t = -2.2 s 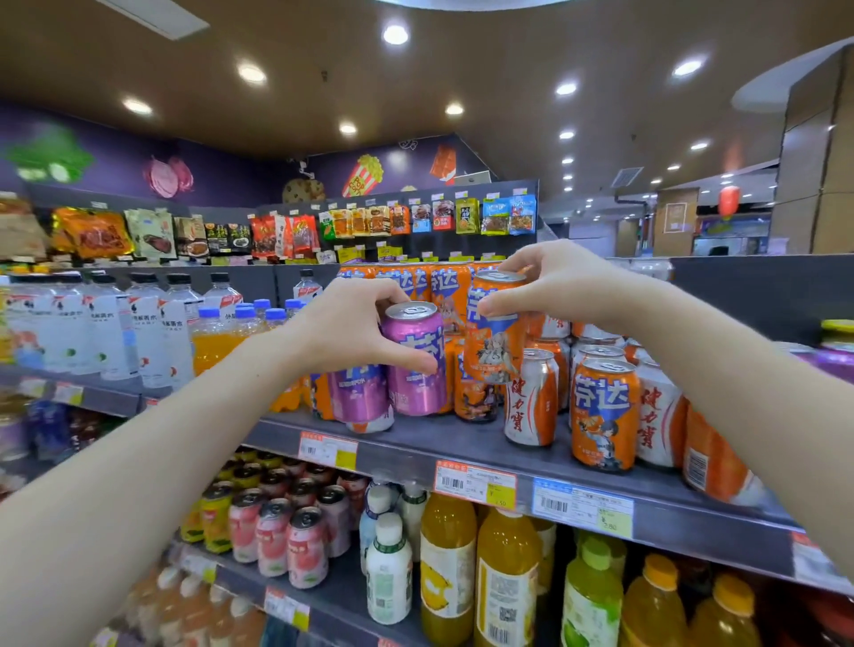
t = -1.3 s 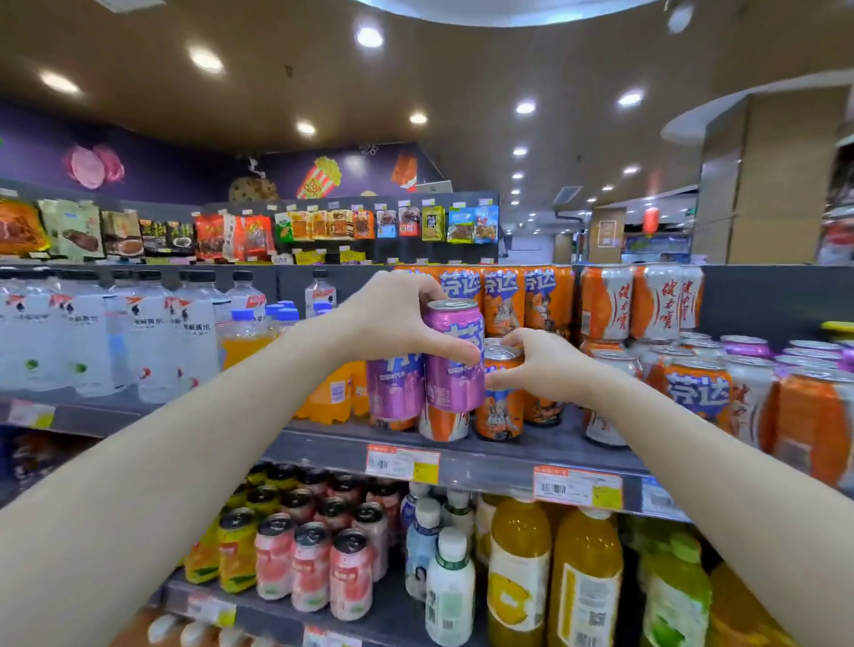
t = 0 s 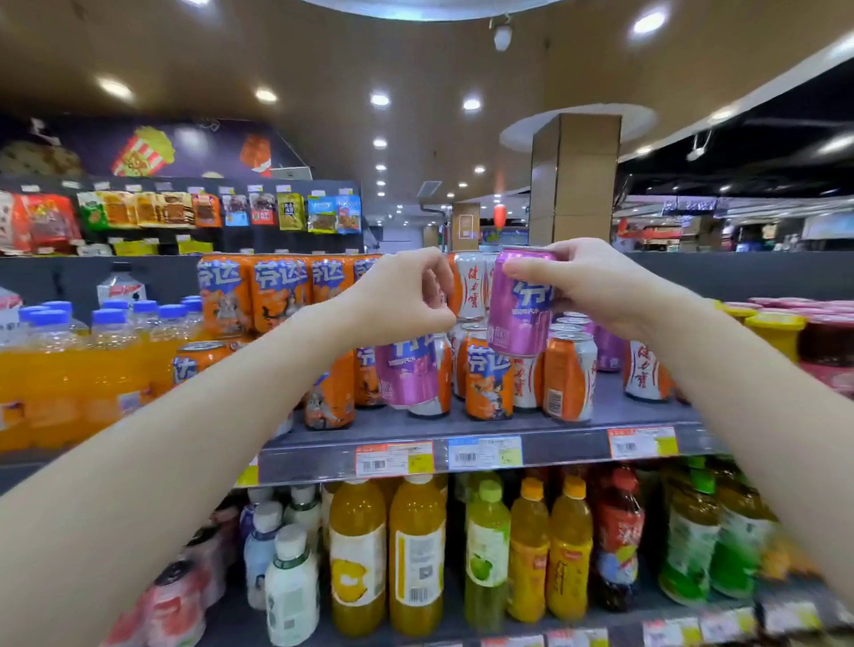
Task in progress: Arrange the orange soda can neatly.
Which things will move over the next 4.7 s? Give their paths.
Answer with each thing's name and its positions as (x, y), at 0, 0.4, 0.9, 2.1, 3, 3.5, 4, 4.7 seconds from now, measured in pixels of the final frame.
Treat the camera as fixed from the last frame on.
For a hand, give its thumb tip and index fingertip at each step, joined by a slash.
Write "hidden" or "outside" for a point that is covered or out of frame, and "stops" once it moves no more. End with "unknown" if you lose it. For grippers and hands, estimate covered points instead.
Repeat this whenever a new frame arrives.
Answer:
purple Fanta can: (522, 302) (643, 309) (641, 354) (611, 367) stops
purple Fanta can: (407, 363) (506, 369) (549, 385) (663, 365) stops
orange Fanta can: (488, 376) (488, 376) (488, 376) (488, 376) (488, 376) (488, 376) (488, 376) (468, 370)
white and orange Jianlibao can: (570, 375) (570, 375) (570, 375) (570, 375) (577, 375) (570, 373) (557, 372) (517, 374)
left hand: (441, 316)/(447, 300) (551, 328)/(549, 304) (592, 344)/(582, 329) (660, 295)/(645, 294) (610, 365)/(570, 322) (530, 347)/(524, 329) (447, 369)/(424, 346) (489, 371)/(438, 319)
right hand: (499, 269)/(511, 268) (618, 280)/(635, 274) (614, 334)/(627, 321) (650, 379)/(656, 352) (639, 380)/(666, 369) (560, 389)/(590, 362) (536, 388)/(573, 375) (492, 394)/(528, 371)

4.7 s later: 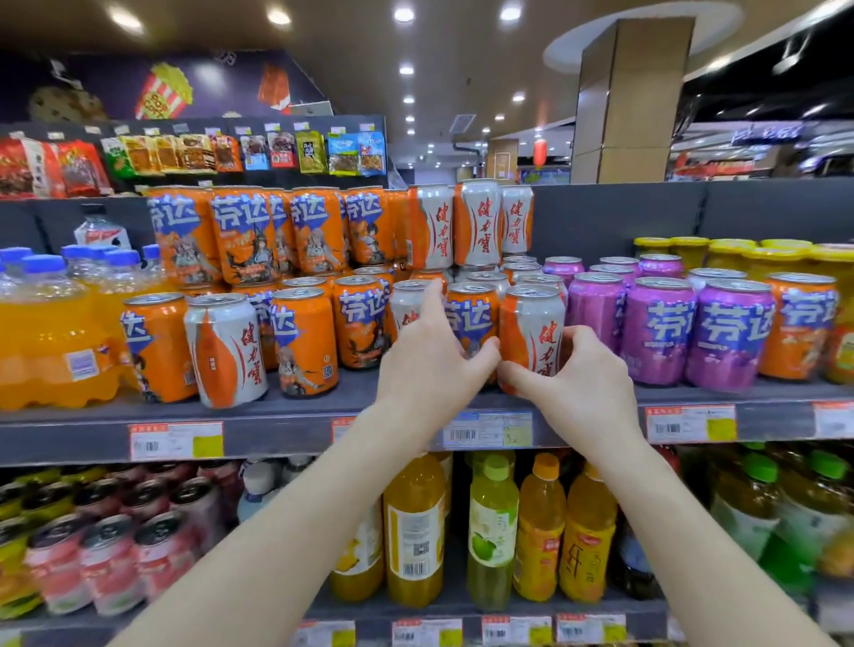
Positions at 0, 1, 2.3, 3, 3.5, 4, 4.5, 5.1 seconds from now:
orange Fanta can: (471, 331) (451, 308) (318, 326) (340, 337) (381, 333) (354, 332) (352, 340) (323, 340)
white and orange Jianlibao can: (532, 337) (527, 339) (541, 318) stops
white and orange Jianlibao can: (411, 327) (411, 327) (389, 343) (424, 332) (439, 332) stops
white and orange Jianlibao can: (226, 350) (226, 350) (226, 350) (226, 350) (226, 350) (226, 350) (234, 349) (199, 336)
left hand: (495, 333)/(434, 267) (483, 300)/(459, 235) (356, 320)/(327, 244) (377, 334)/(346, 254) (421, 329)/(379, 245) (389, 327)/(343, 255) (235, 335)/(200, 280) (212, 335)/(167, 252)
right hand: (498, 361)/(547, 333) (500, 361)/(542, 324) (359, 372)/(411, 335) (393, 352)/(453, 329) (430, 349)/(460, 309) (332, 366)/(366, 325) (329, 353)/(371, 338) (296, 349)/(351, 331)

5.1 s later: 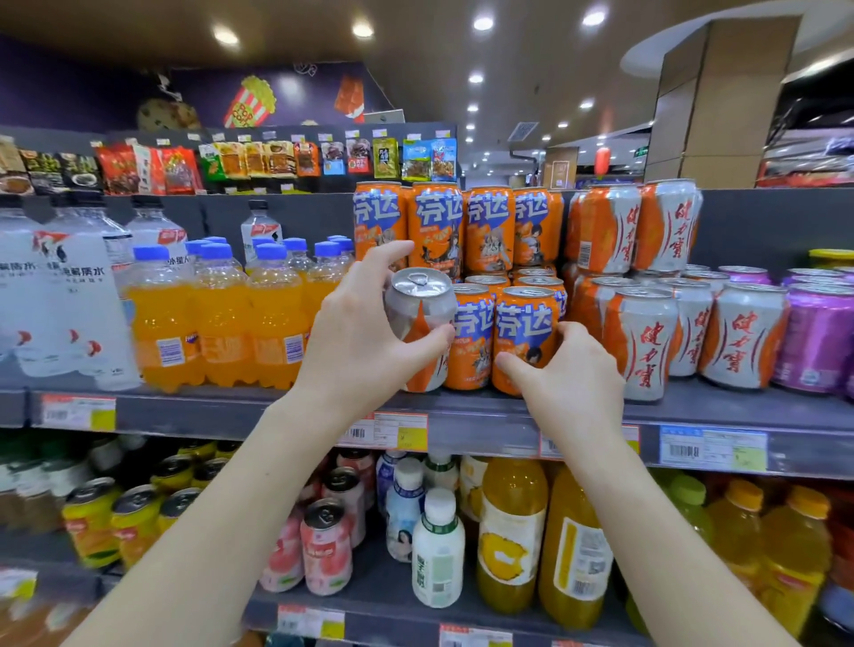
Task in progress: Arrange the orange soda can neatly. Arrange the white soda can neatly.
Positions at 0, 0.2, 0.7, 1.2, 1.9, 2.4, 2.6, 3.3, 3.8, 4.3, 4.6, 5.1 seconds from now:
orange Fanta can: (468, 336) (468, 336) (468, 336) (468, 336) (468, 336) (468, 336) (468, 336) (426, 335) (426, 337) (434, 339) (426, 340) (421, 339)
orange Fanta can: (524, 340) (506, 340) (499, 339) (493, 338) (493, 338) (493, 338) (493, 338) (485, 337) (485, 339) (492, 340) (487, 340) (483, 339)
white and orange Jianlibao can: (420, 328) (414, 308) (534, 314) (773, 319) (740, 341) (713, 346) stops
left hand: (452, 328)/(415, 244) (447, 294)/(399, 214) (557, 279)/(503, 210) (808, 307)/(736, 214) (688, 350)/(628, 280) (674, 350)/(624, 274) (621, 327)/(603, 273) (426, 312)/(413, 282) (451, 312)/(421, 284) (465, 303)/(450, 284) (437, 310)/(446, 288) (372, 327)/(372, 279)
right hand: (498, 347)/(546, 333) (480, 349)/(527, 337) (561, 366)/(561, 299) (718, 357)/(726, 307) (698, 356)/(733, 322) (691, 367)/(731, 329) (691, 366)/(748, 324) (459, 344)/(510, 309) (460, 338)/(509, 315) (472, 339)/(519, 304) (465, 337)/(518, 301) (464, 356)/(502, 324)

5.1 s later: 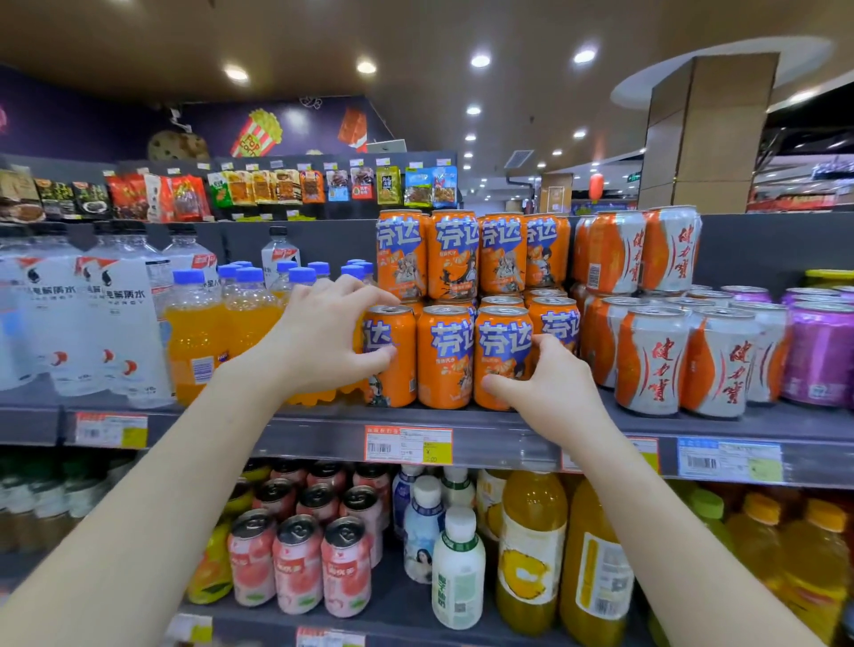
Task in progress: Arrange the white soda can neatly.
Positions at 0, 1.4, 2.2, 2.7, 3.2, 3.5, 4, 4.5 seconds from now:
left hand: (400, 345)/(398, 300) (471, 332)/(469, 298) (589, 328)/(580, 289) (780, 352)/(754, 312) (815, 323)/(791, 286) outside outside outside
right hand: (486, 372)/(520, 342) (489, 375)/(525, 345) (629, 351)/(625, 327) outside outside outside outside outside

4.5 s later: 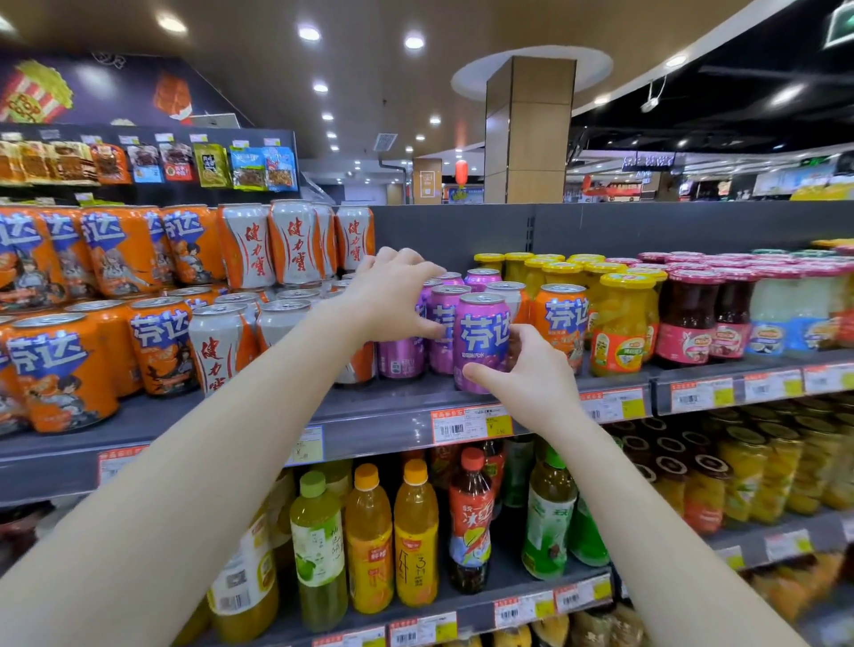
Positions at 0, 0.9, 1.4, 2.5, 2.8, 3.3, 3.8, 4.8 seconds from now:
orange Fanta can: (562, 326) (562, 326) (556, 323) (547, 299) (517, 256) (358, 304) (188, 331) (131, 368)
white and orange Jianlibao can: (511, 311) (511, 311) (511, 324) (457, 230) (405, 246) (226, 234) (38, 242) outside
left hand: (446, 329)/(442, 267) (491, 287)/(495, 256) (528, 307)/(514, 271) (474, 206)/(436, 150) (424, 220)/(388, 170) (245, 203)/(202, 160) (73, 203)/(28, 149) outside
right hand: (463, 363)/(498, 326) (556, 344)/(586, 324) (534, 342)/(581, 326) (521, 318)/(568, 289) (491, 288)/(540, 244) (330, 331)/(372, 288) (162, 360)/(220, 304) (131, 387)/(163, 355)

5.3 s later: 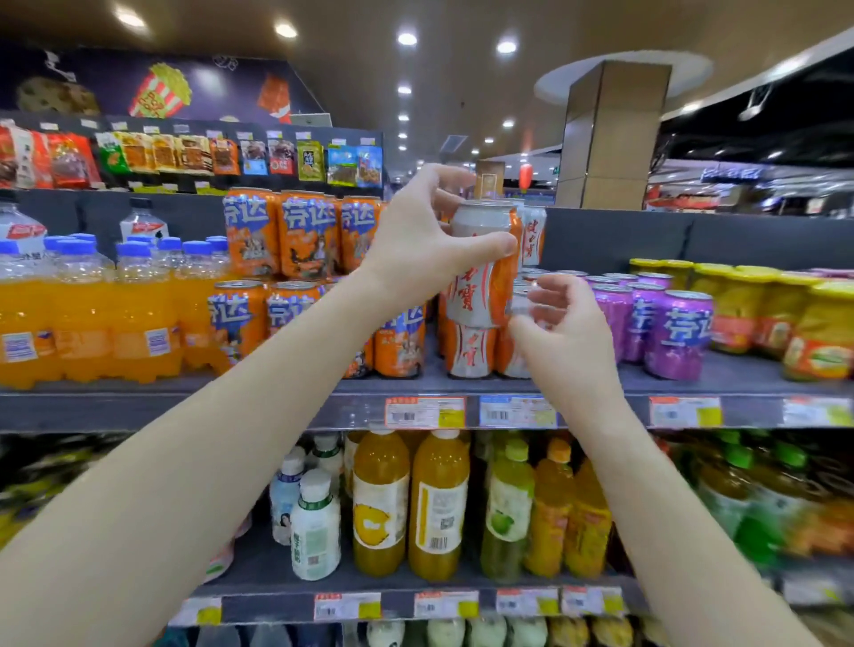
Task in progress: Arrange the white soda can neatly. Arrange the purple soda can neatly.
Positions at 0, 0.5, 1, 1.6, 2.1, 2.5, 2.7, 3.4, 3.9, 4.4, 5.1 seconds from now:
purple Fanta can: (678, 336) (678, 336) (678, 336) (678, 336) (678, 336) (678, 336) (678, 336) (678, 336) (678, 336) (679, 335) (629, 340)
white and orange Jianlibao can: (470, 340) (470, 340) (470, 340) (470, 340) (470, 340) (470, 340) (470, 340) (475, 331) (478, 332) (497, 325) (497, 325)
white and orange Jianlibao can: (482, 263) (611, 291) (597, 330) (574, 335) stops
left hand: (511, 235)/(474, 177) (650, 268)/(611, 217) (555, 276)/(552, 262) (573, 274)/(577, 266) (558, 278)/(577, 281) (556, 280)/(569, 282) (559, 273)/(568, 272) (504, 315)/(483, 288) (511, 319)/(481, 284) (622, 304)/(599, 271) (685, 310)/(645, 293)
right hand: (509, 313)/(531, 275) (592, 302)/(627, 274) (589, 341)/(602, 317) (574, 346)/(578, 315) (575, 347)/(578, 315) (576, 349)/(579, 316) (574, 348)/(574, 315) (565, 344)/(568, 315) (565, 345)/(569, 315) (670, 339)/(710, 317) (655, 351)/(650, 315)

